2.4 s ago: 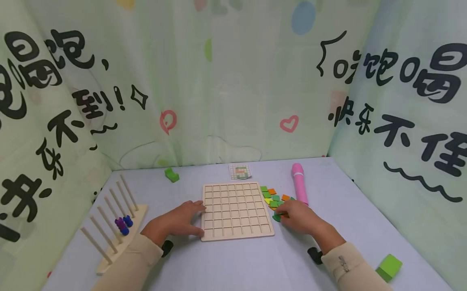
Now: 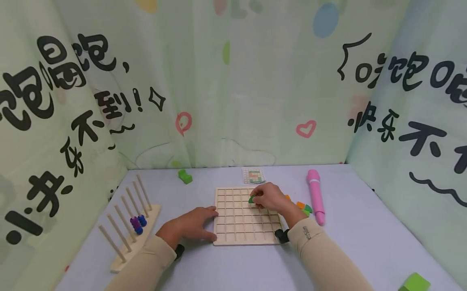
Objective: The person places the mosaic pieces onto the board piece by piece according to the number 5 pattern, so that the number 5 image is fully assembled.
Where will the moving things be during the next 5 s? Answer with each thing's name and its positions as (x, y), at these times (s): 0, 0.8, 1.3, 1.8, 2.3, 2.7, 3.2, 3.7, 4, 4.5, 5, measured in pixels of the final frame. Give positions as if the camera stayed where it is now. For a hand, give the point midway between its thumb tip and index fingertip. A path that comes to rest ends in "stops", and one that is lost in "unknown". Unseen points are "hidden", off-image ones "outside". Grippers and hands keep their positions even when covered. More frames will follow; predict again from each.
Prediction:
dark green quarter-circle tile: (251, 200) (238, 198) stops
orange square tile: (286, 198) (286, 198) (286, 198) (286, 198) (286, 198) (286, 198) (285, 197) (286, 198) (285, 195) (265, 193) (243, 201)
right hand: (258, 198) (245, 193) (242, 194) (253, 192) (284, 191) (291, 195) (292, 196) (291, 197) (290, 194) (271, 192) (250, 198)

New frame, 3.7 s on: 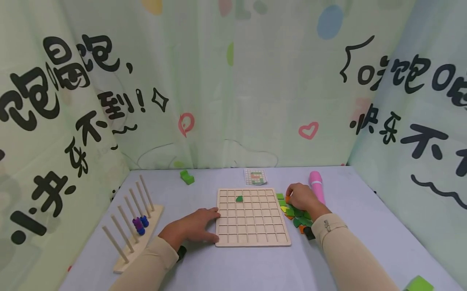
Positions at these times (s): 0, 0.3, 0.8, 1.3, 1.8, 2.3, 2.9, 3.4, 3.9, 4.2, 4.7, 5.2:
orange square tile: (288, 200) (287, 197) (267, 194) (245, 202) (239, 205) stops
orange square tile: (303, 207) (303, 207) (303, 207) (303, 207) (303, 207) (303, 207) (303, 207) (302, 207) (302, 207) (302, 207) (301, 206) (292, 202)
right hand: (293, 198) (292, 195) (273, 194) (252, 200) (247, 201) (246, 202) (254, 199) (279, 201) (305, 203) (309, 206) (308, 205) (297, 201)

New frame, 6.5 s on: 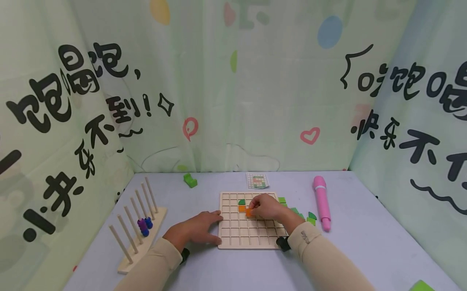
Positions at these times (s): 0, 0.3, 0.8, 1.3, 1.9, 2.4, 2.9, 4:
right hand: (257, 210) (252, 212) (250, 212) (249, 212) (254, 210) (280, 210) (294, 216) (295, 217)

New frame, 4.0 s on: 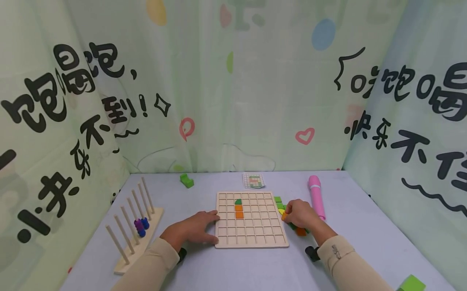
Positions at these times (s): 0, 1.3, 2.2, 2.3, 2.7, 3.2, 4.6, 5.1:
orange square tile: (285, 217) (249, 214) stops
right hand: (291, 216) (256, 210) (254, 211) (254, 211) (260, 212) (282, 216) (306, 230) (300, 224)

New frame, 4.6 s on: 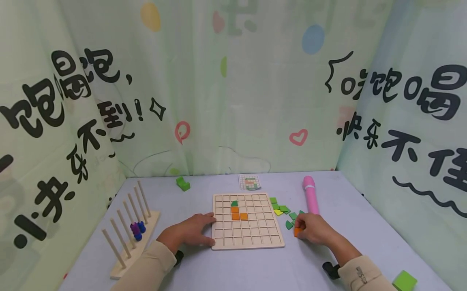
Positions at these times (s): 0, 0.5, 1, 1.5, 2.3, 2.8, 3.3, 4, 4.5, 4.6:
orange square tile: (298, 231) (292, 226) (276, 218) (258, 214) (252, 215) stops
right hand: (302, 230) (295, 223) (281, 216) (263, 212) (258, 212) (258, 212) (260, 209) (285, 202) (289, 206) (289, 207)

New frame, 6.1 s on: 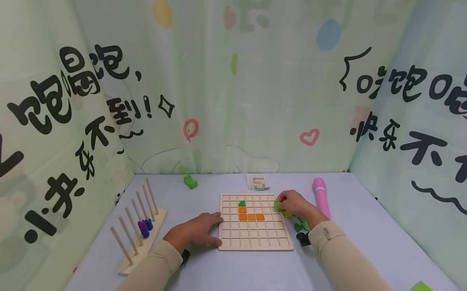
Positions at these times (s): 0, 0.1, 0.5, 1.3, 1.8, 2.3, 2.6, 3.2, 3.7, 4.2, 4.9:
light green square tile: (277, 206) (274, 205) (260, 202) (250, 202) stops
light green square tile: (282, 201) (282, 201) (282, 201) (282, 201) (282, 201) (282, 201) (282, 201) (282, 201) (282, 201) (282, 201) (274, 195)
right hand: (283, 203) (280, 203) (266, 199) (257, 199) (256, 200) (261, 199) (272, 197) (288, 199) (288, 199) (289, 199) (280, 192)

